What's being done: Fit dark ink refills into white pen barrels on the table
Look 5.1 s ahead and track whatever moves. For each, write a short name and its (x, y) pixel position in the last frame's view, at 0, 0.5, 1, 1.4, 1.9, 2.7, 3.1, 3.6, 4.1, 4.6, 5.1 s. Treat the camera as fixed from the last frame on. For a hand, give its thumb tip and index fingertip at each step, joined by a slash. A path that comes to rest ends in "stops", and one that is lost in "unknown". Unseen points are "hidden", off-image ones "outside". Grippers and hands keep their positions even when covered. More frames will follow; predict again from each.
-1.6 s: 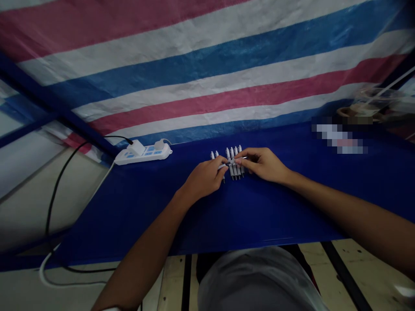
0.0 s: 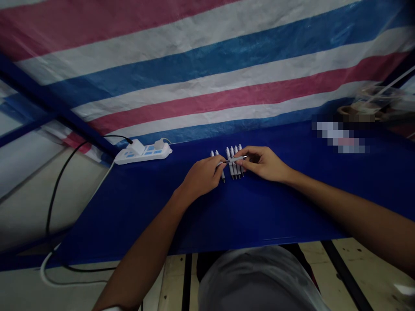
white pen with grey grip: (233, 160) (231, 164) (231, 164) (231, 166) (231, 167) (216, 154) (214, 159) (227, 156) (224, 162) (224, 162) (225, 166)
left hand: (224, 164)/(226, 166) (228, 167)/(229, 165) (229, 167)/(228, 169) (230, 169)/(230, 172) (230, 170)/(230, 170) (210, 142)/(200, 131) (208, 142)/(206, 133) (211, 158)/(215, 151) (216, 163)/(219, 159) (216, 163)/(218, 158) (216, 164)/(218, 156)
right hand: (235, 162)/(233, 161) (234, 159)/(240, 171) (237, 161)/(229, 153) (237, 163)/(229, 155) (236, 167)/(228, 164) (235, 166)/(227, 152) (233, 175)/(223, 159) (229, 177)/(221, 170) (226, 183)/(221, 175) (225, 183)/(220, 175) (231, 180)/(224, 165)

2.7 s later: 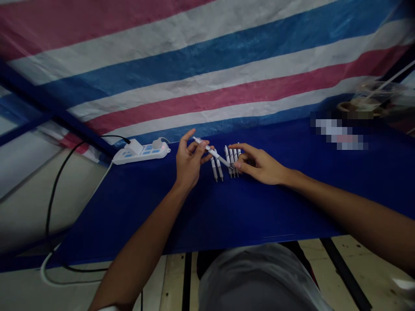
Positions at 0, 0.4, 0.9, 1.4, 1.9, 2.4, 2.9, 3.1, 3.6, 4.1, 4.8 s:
white pen with grey grip: (213, 154) (211, 158) (224, 155) (221, 161) (221, 162) (222, 166) stops
white pen with grey grip: (228, 160) (228, 160) (228, 160) (228, 160) (228, 160) (228, 160) (226, 154) (228, 151) (229, 157) (229, 166) (228, 164)
left hand: (207, 141)/(197, 130) (206, 141)/(203, 132) (209, 157)/(213, 150) (214, 162)/(217, 158) (214, 162)/(217, 157) (214, 163)/(216, 154) (215, 163)/(217, 155) (215, 161)/(218, 153) (224, 161)/(227, 154) (226, 167)/(226, 174) (225, 166)/(222, 171)
right hand: (232, 165)/(225, 151) (231, 174)/(221, 158) (227, 176)/(219, 169) (224, 182)/(219, 174) (223, 182)/(218, 174) (229, 179)/(222, 164) (229, 171)/(222, 163) (235, 154)/(227, 152) (236, 154)/(232, 155) (234, 168)/(241, 175) (234, 164)/(230, 158)

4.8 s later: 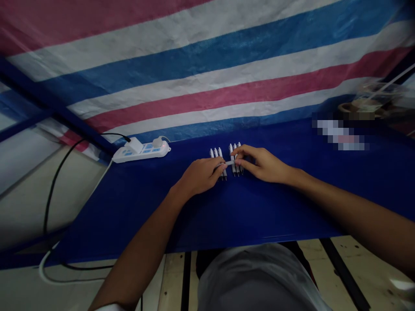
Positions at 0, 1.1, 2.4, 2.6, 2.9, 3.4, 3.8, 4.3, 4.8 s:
white pen with grey grip: (230, 162) (213, 157) (210, 155) (213, 155) (230, 159) (230, 159) stops
dark ink refill: hidden (228, 153) (230, 149) (230, 149) (229, 159) (228, 158) (229, 157) (230, 162) (230, 162)
left hand: (225, 165)/(223, 170) (217, 158)/(217, 165) (213, 156)/(212, 154) (215, 156)/(216, 155) (223, 161)/(226, 159) (221, 160)/(224, 159) (221, 161)/(224, 161) (223, 164)/(225, 164) (224, 164)/(225, 165)
right hand: (234, 163)/(231, 158) (245, 145)/(243, 148) (242, 146)/(242, 150) (241, 148)/(241, 151) (232, 160)/(230, 160) (237, 160)/(231, 158) (238, 162)/(230, 160) (238, 166)/(229, 164) (238, 168)/(229, 163)

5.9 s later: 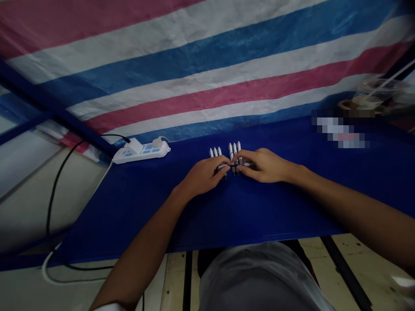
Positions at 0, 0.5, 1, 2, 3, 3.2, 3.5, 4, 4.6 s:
white pen with grey grip: (232, 164) (233, 161) (231, 161) (230, 164) (219, 151) (215, 154) (214, 157) (215, 154) (227, 159)
left hand: (228, 167)/(230, 167) (229, 165)/(231, 164) (229, 166)/(230, 166) (230, 166)/(231, 167) (213, 144)/(211, 138) (209, 141)/(202, 133) (207, 140)/(202, 133) (208, 142)/(203, 130) (215, 160)/(219, 153)
right hand: (239, 168)/(234, 165) (237, 165)/(232, 161) (234, 163)/(233, 163) (236, 161)/(227, 155) (233, 160)/(223, 147) (233, 159)/(227, 141) (233, 164)/(224, 148) (230, 180)/(218, 161) (228, 179)/(222, 170)

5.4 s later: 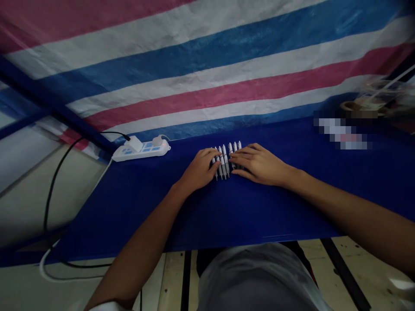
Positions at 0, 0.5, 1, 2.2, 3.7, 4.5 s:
white pen with grey grip: (231, 150) (241, 140) (233, 160) (231, 161) (232, 156) (211, 152)
dark ink refill: hidden hidden hidden hidden (233, 156) (232, 146)
left hand: (219, 161)/(223, 156) (222, 157)/(224, 142) (229, 164)/(232, 161) (227, 164)/(227, 162) (224, 160)/(231, 156) (213, 153)/(214, 152)
right hand: (232, 173)/(226, 163) (242, 148)/(236, 144) (235, 156)/(242, 172) (236, 162)/(228, 154) (235, 157)/(236, 159) (244, 141)/(247, 147)

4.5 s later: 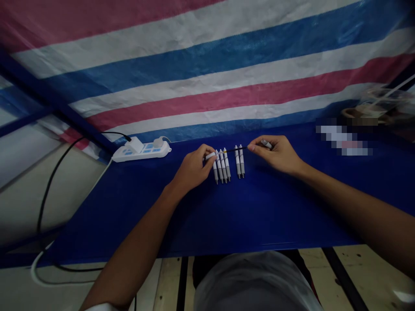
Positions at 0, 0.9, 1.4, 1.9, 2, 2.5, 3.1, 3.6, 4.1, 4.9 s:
white pen with grey grip: (211, 155) (215, 159) (229, 164) (229, 163) (229, 164) (232, 165) (232, 166) (231, 163) (231, 164) (231, 167)
dark ink refill: (233, 149) (236, 152) (235, 163) (234, 163) (233, 164) hidden hidden hidden hidden hidden
left hand: (214, 156)/(214, 155) (219, 160)/(221, 158) (229, 167)/(232, 164) (226, 166)/(229, 165) (227, 167)/(230, 165) (229, 169)/(231, 164) (231, 168)/(230, 169) (228, 166)/(228, 165) (228, 167)/(230, 165) (230, 169)/(232, 166)
right hand: (246, 146)/(248, 151) (247, 143)/(249, 154) (239, 155)/(242, 168) (238, 162)/(239, 164) (238, 163)/(238, 165) (238, 169)/(233, 168) (236, 165)/(233, 167) (240, 165)/(234, 161) (238, 162)/(231, 158) (237, 169)/(227, 159)

